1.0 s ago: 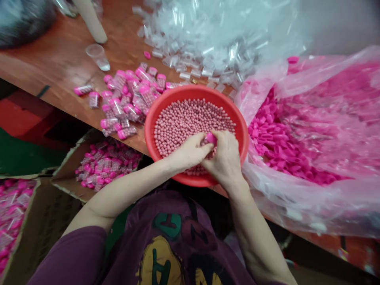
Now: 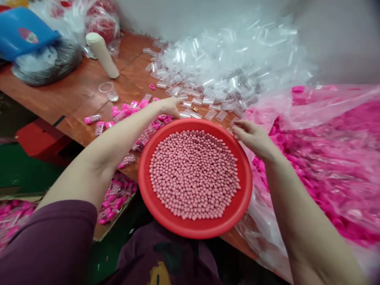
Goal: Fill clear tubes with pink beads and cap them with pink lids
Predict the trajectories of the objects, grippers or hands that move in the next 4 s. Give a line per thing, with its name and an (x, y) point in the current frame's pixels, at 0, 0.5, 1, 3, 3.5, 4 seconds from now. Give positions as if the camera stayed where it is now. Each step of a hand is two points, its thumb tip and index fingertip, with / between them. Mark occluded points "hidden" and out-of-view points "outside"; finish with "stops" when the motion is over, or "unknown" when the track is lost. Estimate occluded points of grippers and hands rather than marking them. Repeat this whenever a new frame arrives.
small bunch of empty clear tubes: (188, 109) (199, 114) (193, 143) (205, 168) hidden hidden
large bunch of empty clear tubes: hidden hidden hidden (223, 120) (189, 162) (189, 185)
left hand: (180, 119)/(184, 105) (191, 114)/(196, 111) (198, 117)/(208, 109) (206, 131)/(223, 99) unknown
right hand: (232, 128)/(231, 124) (217, 125)/(215, 118) (204, 124)/(204, 115) (219, 105)/(220, 100) (208, 149)/(206, 139) (196, 197)/(192, 193)

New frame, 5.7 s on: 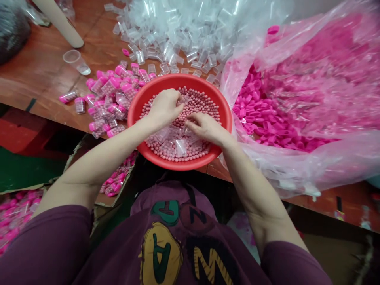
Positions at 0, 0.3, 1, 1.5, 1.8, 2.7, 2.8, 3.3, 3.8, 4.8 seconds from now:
clear plastic tube: (181, 101) (186, 102) (200, 105) (194, 112) (193, 110) (185, 107) (184, 103) (187, 103) (183, 108) (191, 122)
pink plastic lid: hidden hidden hidden (249, 117) (211, 102) (196, 97) (191, 96) (192, 96) (185, 101) (197, 121)
left hand: (182, 104)/(185, 105) (185, 108)/(186, 111) (205, 112)/(207, 107) (195, 113)/(196, 104) (193, 110)/(193, 105) (187, 110)/(188, 100) (188, 106)/(187, 98) (191, 98)/(188, 97) (187, 105)/(183, 102) (196, 119)/(195, 118)
right hand: (185, 122)/(184, 123) (198, 125)/(192, 123) (254, 122)/(252, 122) (247, 102)/(258, 98) (206, 101)/(205, 94) (198, 95)/(196, 93) (193, 94)/(191, 94) (198, 92)/(190, 96) (189, 107)/(180, 101) (197, 86)/(184, 88)

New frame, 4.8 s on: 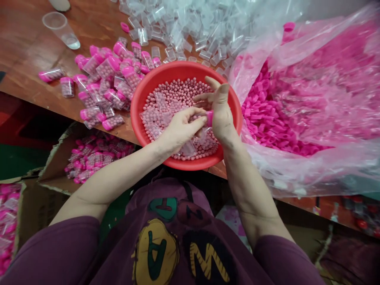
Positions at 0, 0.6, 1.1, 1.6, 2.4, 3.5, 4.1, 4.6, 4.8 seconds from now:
clear plastic tube: (202, 120) (201, 95) hidden hidden hidden hidden hidden hidden hidden
pink plastic lid: (210, 119) (204, 88) hidden hidden hidden hidden hidden hidden hidden
clear plastic tube: hidden hidden (189, 110) (200, 102) (215, 95) (217, 107) (202, 114) (201, 120) (198, 121)
pink hinged plastic lid: hidden hidden hidden hidden hidden (266, 109) (207, 99) (207, 104) (205, 105)
left hand: (208, 116)/(209, 116) (205, 92)/(204, 95) (152, 36)/(150, 15) (199, 107)/(202, 106) (218, 105)/(218, 90) (221, 112)/(223, 106) (211, 104)/(213, 106) (209, 113)/(210, 116) (208, 112)/(206, 117)
right hand: (219, 79)/(198, 79) (190, 105)/(195, 80) (187, 114)/(188, 112) (198, 99)/(204, 106) (218, 85)/(215, 96) (261, 102)/(260, 97) (218, 102)/(213, 96) (214, 108)/(211, 106) (213, 111)/(208, 109)

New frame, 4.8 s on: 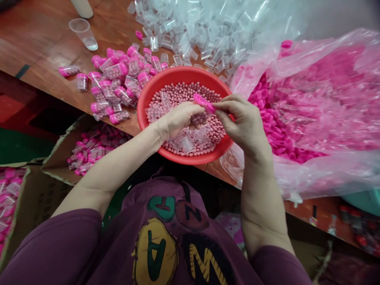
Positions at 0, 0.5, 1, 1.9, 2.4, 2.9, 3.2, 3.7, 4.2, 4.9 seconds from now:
clear plastic tube: (199, 118) (195, 118) (205, 117) (197, 121) (194, 120) (196, 119) (201, 113) (201, 104) (203, 102) (210, 117)
pink hinged plastic lid: (205, 105) (205, 106) (213, 98) (202, 111) (205, 110) (203, 110) (211, 100) (204, 94) (206, 94) (216, 113)
left hand: (208, 110)/(206, 115) (203, 108)/(202, 110) (204, 117)/(209, 112) (201, 117)/(207, 109) (199, 117)/(206, 111) (201, 116)/(204, 111) (202, 116)/(205, 101) (209, 102)/(204, 102) (211, 100)/(207, 103) (217, 116)/(213, 119)
right hand: (213, 109)/(208, 108) (209, 111)/(207, 110) (216, 101)/(215, 101) (206, 115)/(204, 114) (210, 114)/(206, 112) (207, 114)/(206, 113) (217, 103)/(212, 103) (210, 99)/(203, 94) (212, 100)/(203, 94) (228, 91)/(212, 95)

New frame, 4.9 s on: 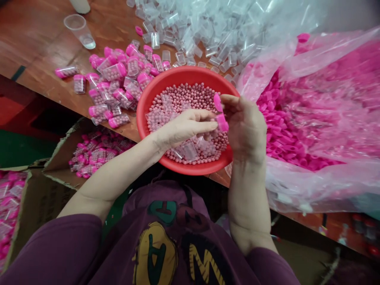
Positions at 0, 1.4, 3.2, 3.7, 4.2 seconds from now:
clear plastic tube: (214, 123) (113, 37) (120, 31) stops
pink hinged plastic lid: (221, 120) (116, 28) (113, 32) stops
clear plastic tube: hidden (188, 109) (227, 110) (212, 111) (206, 117)
pink plastic lid: hidden hidden (261, 133) (239, 101) hidden
left hand: (223, 123)/(218, 127) (149, 48)/(155, 33) (224, 120)/(225, 120) (216, 109)/(220, 106) (212, 107)/(214, 111)
right hand: (236, 96)/(218, 99) (192, 116)/(184, 105) (258, 128)/(256, 128) (238, 111)/(237, 89) unknown

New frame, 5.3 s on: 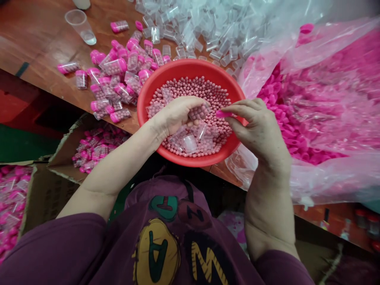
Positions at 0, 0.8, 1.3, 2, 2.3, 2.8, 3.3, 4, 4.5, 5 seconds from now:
clear plastic tube: (199, 112) (209, 99) (205, 104) (207, 113) (202, 103) (207, 80) hidden hidden hidden hidden
pink plastic lid: (223, 114) (216, 92) (210, 99) (209, 99) (208, 99) (213, 74) hidden hidden hidden hidden
clear plastic tube: hidden hidden hidden hidden hidden hidden (169, 93) (208, 98) (215, 99) (224, 100)
left hand: (207, 103)/(207, 107) (213, 98)/(217, 96) (213, 101)/(215, 104) (220, 119)/(213, 122) (216, 98)/(212, 103) (225, 76)/(215, 88) (151, 30)/(159, 15) (201, 110)/(204, 105) (196, 106)/(198, 108) (221, 112)/(224, 108)
right hand: (223, 115)/(217, 111) (220, 87)/(213, 93) (213, 101)/(207, 104) (208, 85)/(196, 79) (206, 94)/(213, 71) (195, 96)/(204, 78) (168, 96)/(169, 86) (200, 104)/(204, 83) (279, 114)/(273, 108) (254, 118)/(256, 115)

